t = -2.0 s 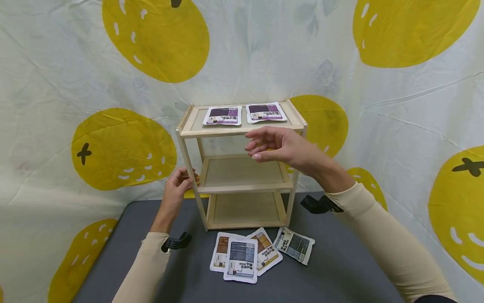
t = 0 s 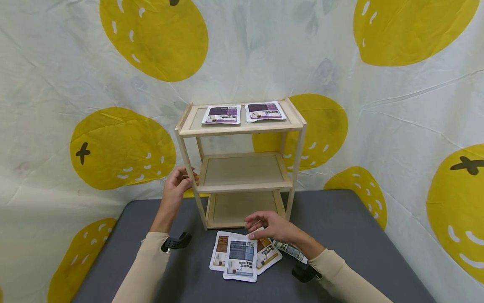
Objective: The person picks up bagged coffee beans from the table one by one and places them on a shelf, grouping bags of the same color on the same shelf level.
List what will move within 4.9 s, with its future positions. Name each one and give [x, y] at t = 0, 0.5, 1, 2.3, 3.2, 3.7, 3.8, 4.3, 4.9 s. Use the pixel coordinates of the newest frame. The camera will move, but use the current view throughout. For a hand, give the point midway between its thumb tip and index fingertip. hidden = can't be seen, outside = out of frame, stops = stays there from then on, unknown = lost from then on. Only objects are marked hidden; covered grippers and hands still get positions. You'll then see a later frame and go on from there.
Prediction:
blue and white coffee bag: [240, 259] [240, 259] [240, 259] [243, 259] [246, 246] [247, 233] [248, 230] [247, 209] [251, 178]
right hand: [251, 231] [250, 240] [247, 248] [247, 248] [251, 234] [252, 221] [252, 219] [253, 197] [258, 166]

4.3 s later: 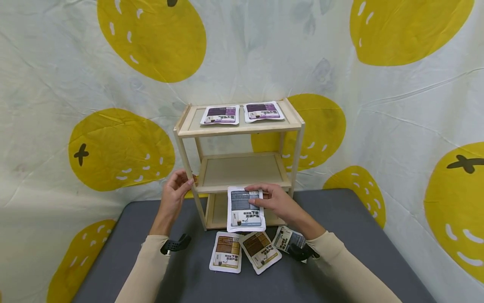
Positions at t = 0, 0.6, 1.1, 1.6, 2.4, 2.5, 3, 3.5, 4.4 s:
blue and white coffee bag: [246, 209] [250, 178] [252, 168] [256, 165] stops
right hand: [252, 197] [257, 166] [257, 157] [262, 156] [268, 156] [268, 155] [271, 155] [268, 158] [268, 198]

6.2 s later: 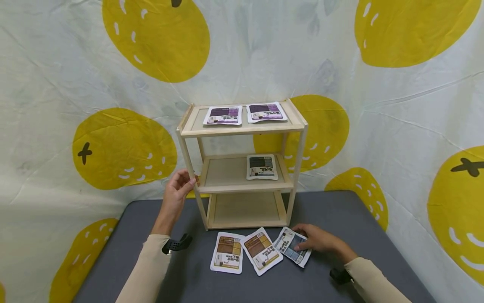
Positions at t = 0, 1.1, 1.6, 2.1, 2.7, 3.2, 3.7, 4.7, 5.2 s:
blue and white coffee bag: [293, 247] [288, 239] [286, 242] [281, 240] [271, 238] [266, 230] [260, 218] [246, 185] [240, 176]
right hand: [298, 242] [293, 235] [290, 236] [285, 237] [277, 236] [273, 229] [268, 216] [257, 183] [250, 174]

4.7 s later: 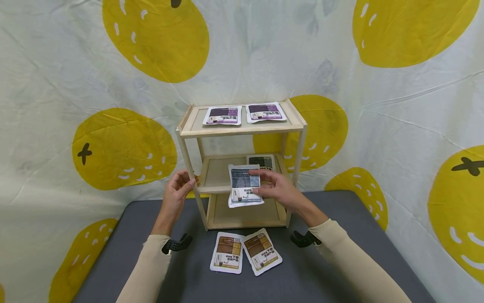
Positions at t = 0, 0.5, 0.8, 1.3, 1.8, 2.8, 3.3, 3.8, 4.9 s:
blue and white coffee bag: [245, 185] [239, 176] [235, 173] [230, 170] [227, 170] stops
right hand: [256, 183] [250, 174] [245, 172] [240, 168] [236, 166] [241, 172] [246, 184] [249, 202] [264, 231]

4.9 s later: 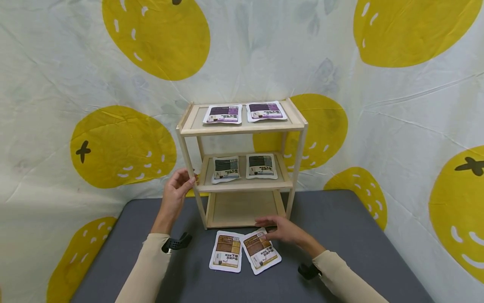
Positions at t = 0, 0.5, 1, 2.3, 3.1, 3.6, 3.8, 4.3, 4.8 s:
brown and white coffee bag: [261, 251] [262, 250] [262, 256] [260, 251] [259, 232] [258, 221] [258, 216] [256, 209] [259, 205]
right hand: [263, 230] [264, 241] [263, 245] [262, 240] [263, 226] [263, 216] [263, 211] [263, 204] [265, 201]

